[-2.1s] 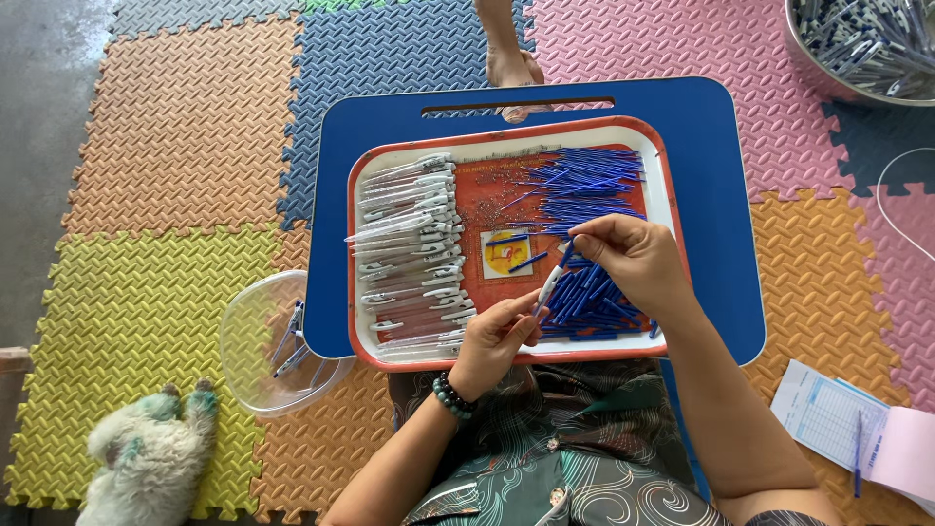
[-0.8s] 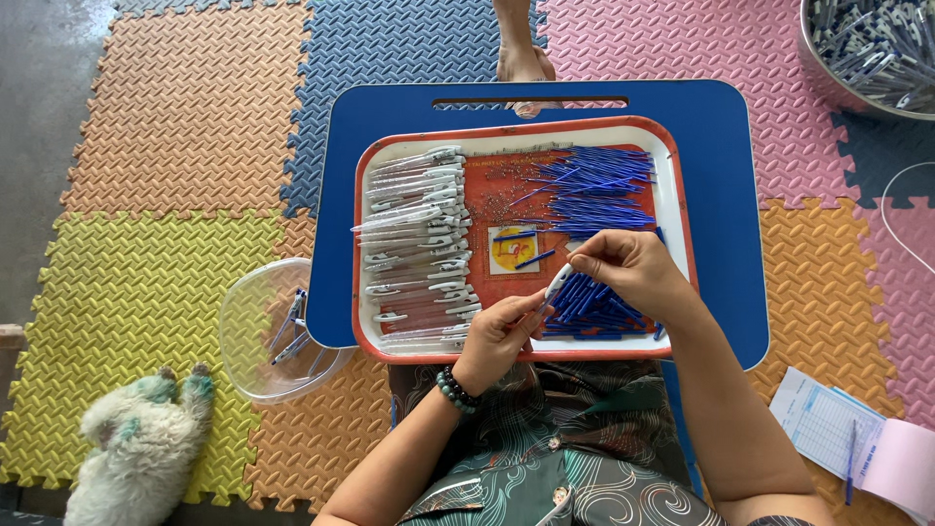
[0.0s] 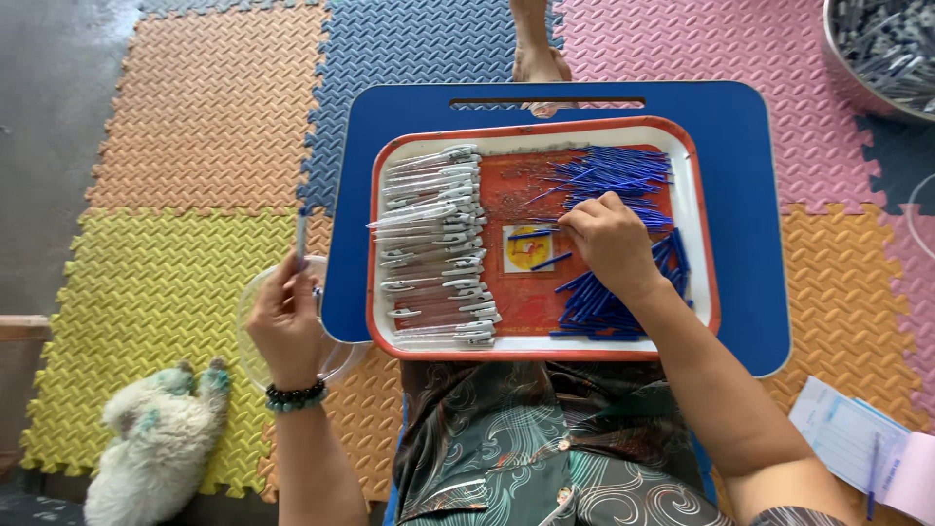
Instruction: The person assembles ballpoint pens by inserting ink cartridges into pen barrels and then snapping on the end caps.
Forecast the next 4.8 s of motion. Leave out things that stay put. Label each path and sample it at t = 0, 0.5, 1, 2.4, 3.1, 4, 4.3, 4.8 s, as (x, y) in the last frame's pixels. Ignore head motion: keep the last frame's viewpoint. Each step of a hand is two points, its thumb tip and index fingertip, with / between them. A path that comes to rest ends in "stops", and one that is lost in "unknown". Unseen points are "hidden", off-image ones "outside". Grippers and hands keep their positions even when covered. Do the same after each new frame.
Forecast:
white and clear pen barrel: hidden hidden hidden (541, 314) (543, 295) (546, 296) (554, 305) (549, 305)
thin blue ink cartridge: hidden hidden hidden hidden (623, 231) (612, 271) (599, 273) hidden
left hand: (304, 276)/(292, 255) (336, 286)/(331, 267) (391, 296)/(389, 287) (547, 322)/(544, 294) (544, 310)/(545, 293) (542, 312)/(545, 292) (550, 318)/(553, 298) (549, 317)/(554, 296)
right hand: (564, 227)/(566, 225) (565, 229)/(570, 225) (590, 236)/(590, 229) (556, 307)/(554, 302) (662, 230)/(666, 226) (655, 261)/(654, 257) (622, 262)/(636, 253) (579, 270)/(572, 266)

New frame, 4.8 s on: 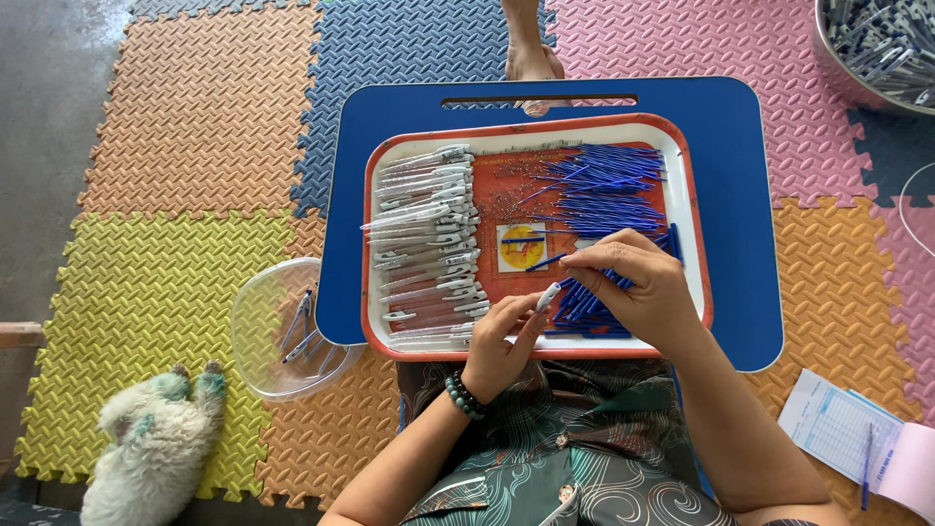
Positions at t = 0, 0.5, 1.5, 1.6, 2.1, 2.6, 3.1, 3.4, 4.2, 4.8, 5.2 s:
white and clear pen barrel: (544, 302) (523, 293) (538, 300) stops
left hand: (543, 314)/(548, 293) (529, 310)/(525, 292) (544, 322)/(539, 307) stops
right hand: (571, 267)/(564, 263) (539, 264)/(539, 251) (550, 264)/(545, 253) stops

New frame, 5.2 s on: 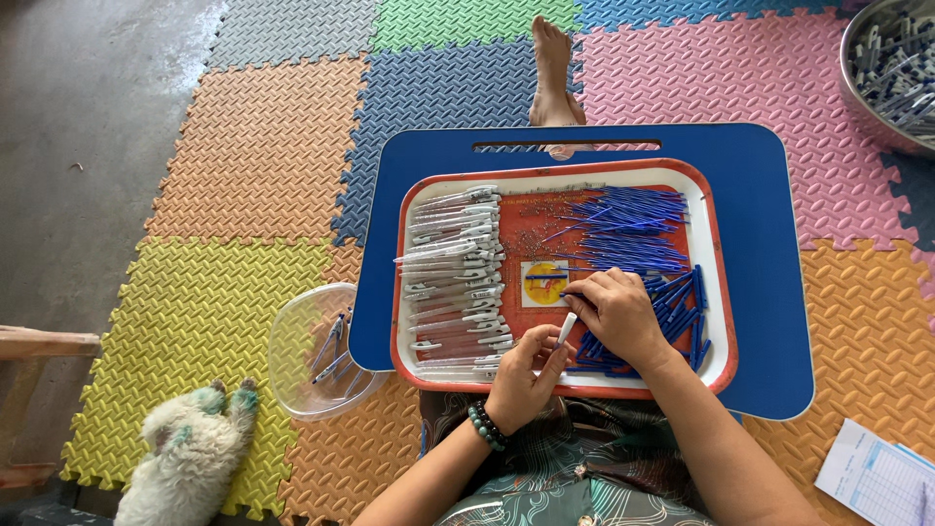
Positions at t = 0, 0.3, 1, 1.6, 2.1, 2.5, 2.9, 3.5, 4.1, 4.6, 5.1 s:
white and clear pen barrel: (565, 329) (566, 330) (568, 326) (577, 334) (576, 335) (576, 334) (579, 335) (574, 332) (572, 327) (579, 310) (580, 310)
blue pen end cap: hidden hidden (590, 306) (596, 314) (593, 314) (594, 314) (598, 315) (596, 298) (593, 293) (610, 267) (607, 275)
right hand: (566, 299)/(570, 292) (565, 298)/(570, 291) (586, 310)/(587, 304) (601, 318)/(600, 312) (595, 317)/(590, 310) (600, 317)/(596, 311) (607, 324)/(600, 311) (589, 319)/(585, 267) (588, 311)/(582, 262) (604, 276)/(614, 250) (614, 262)/(620, 246)

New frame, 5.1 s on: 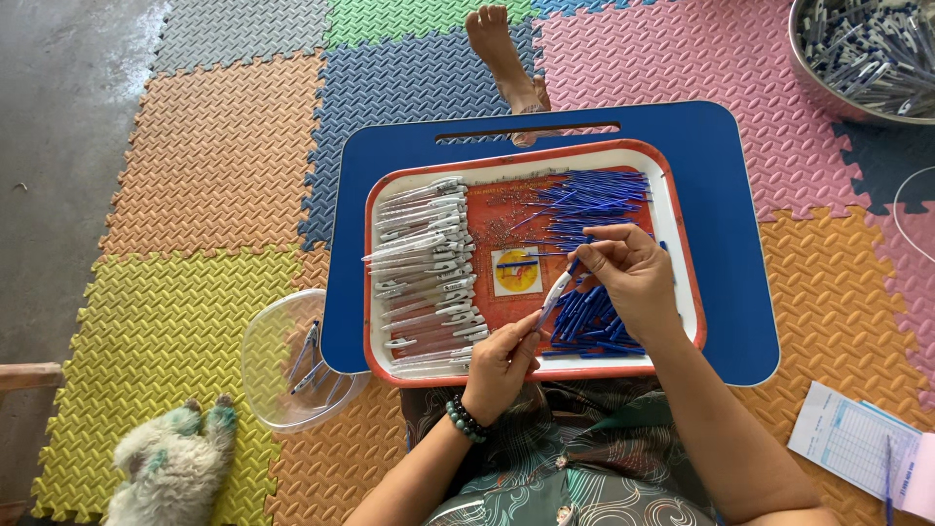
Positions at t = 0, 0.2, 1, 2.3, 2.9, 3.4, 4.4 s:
white and clear pen barrel: (552, 298) (552, 296) (550, 296) (268, 309) hidden hidden hidden
left hand: (532, 336)/(540, 311) (533, 335)/(540, 312) (532, 333)/(539, 312) (282, 338)/(274, 326) (455, 361)/(455, 346) (458, 356)/(460, 349) (451, 345)/(453, 338)
right hand: (581, 248)/(587, 232) (582, 249)/(582, 233) (568, 265)/(562, 266) (540, 251)/(542, 248) (556, 268)/(549, 241) (563, 338)/(550, 325) (569, 331)/(560, 313)

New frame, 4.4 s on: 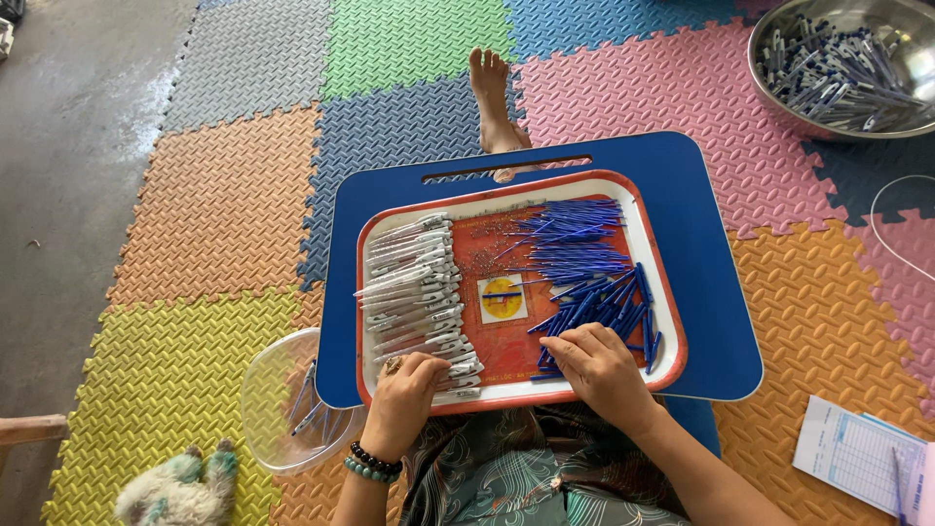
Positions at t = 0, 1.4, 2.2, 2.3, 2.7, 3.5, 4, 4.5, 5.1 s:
white and clear pen barrel: hidden (520, 360) (523, 363) (523, 359) (521, 345) (512, 337) (507, 336) (513, 335) (519, 338)
thin blue ink cartridge: hidden hidden hidden hidden hidden hidden (578, 279) (556, 300) (552, 295)
left hand: (442, 375)/(444, 368) (517, 371)/(522, 345) (521, 369)/(525, 350) (521, 369)/(529, 353) (519, 360)/(527, 351) (516, 358)/(518, 339) (512, 355)/(516, 340) (515, 357)/(516, 338) (519, 362)/(521, 328)
right hand: (554, 354)/(544, 337) (534, 351)/(529, 333) (532, 359)/(527, 346) (534, 357)/(527, 342) (562, 321)/(560, 290) (607, 270)/(608, 266) (608, 272)/(610, 268) (602, 296)/(594, 288) (574, 263)/(575, 256)

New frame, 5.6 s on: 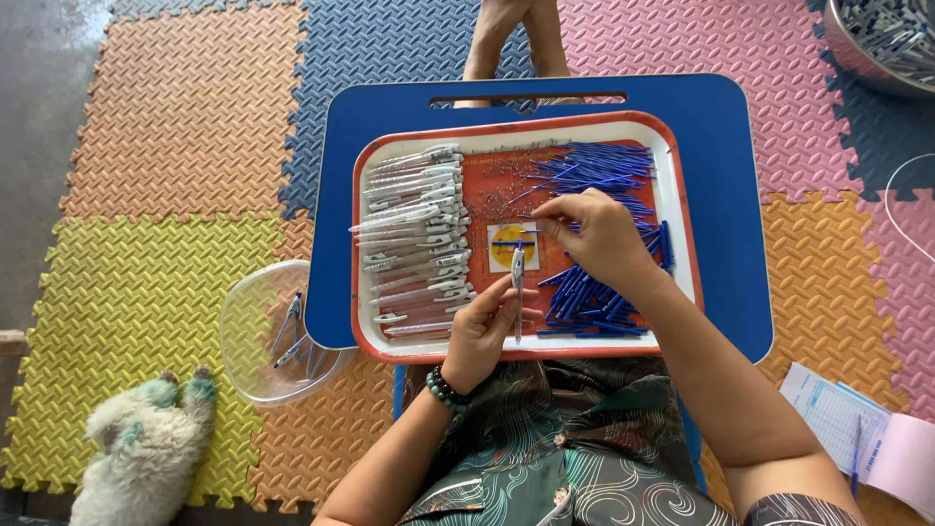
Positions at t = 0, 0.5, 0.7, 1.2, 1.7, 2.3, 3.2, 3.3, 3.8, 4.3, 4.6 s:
white and clear pen barrel: (519, 288) (513, 288) (514, 288) (519, 291) (519, 291) (537, 290) (537, 283) (537, 283) (536, 284) (325, 258) (243, 306)
blue pen end cap: (513, 243) (517, 245) (525, 234) (539, 227) (547, 252) (558, 253) hidden hidden hidden hidden hidden
left hand: (516, 302)/(519, 270) (512, 300)/(510, 267) (510, 301)/(510, 268) (516, 304)/(517, 273) (517, 304)/(519, 272) (528, 311)/(536, 282) (525, 309)/(535, 284) (524, 309)/(535, 285) (524, 310)/(536, 286) (342, 284)/(329, 257) (247, 327)/(242, 313)
right hand: (538, 223)/(536, 218) (523, 248)/(524, 236) (533, 237)/(534, 231) (546, 237)/(544, 229) (570, 249)/(562, 246) (566, 240)/(562, 233) (549, 254)/(546, 255) (550, 255)/(545, 255) (550, 259)/(543, 254) (556, 220)/(555, 214) (538, 210)/(540, 206)

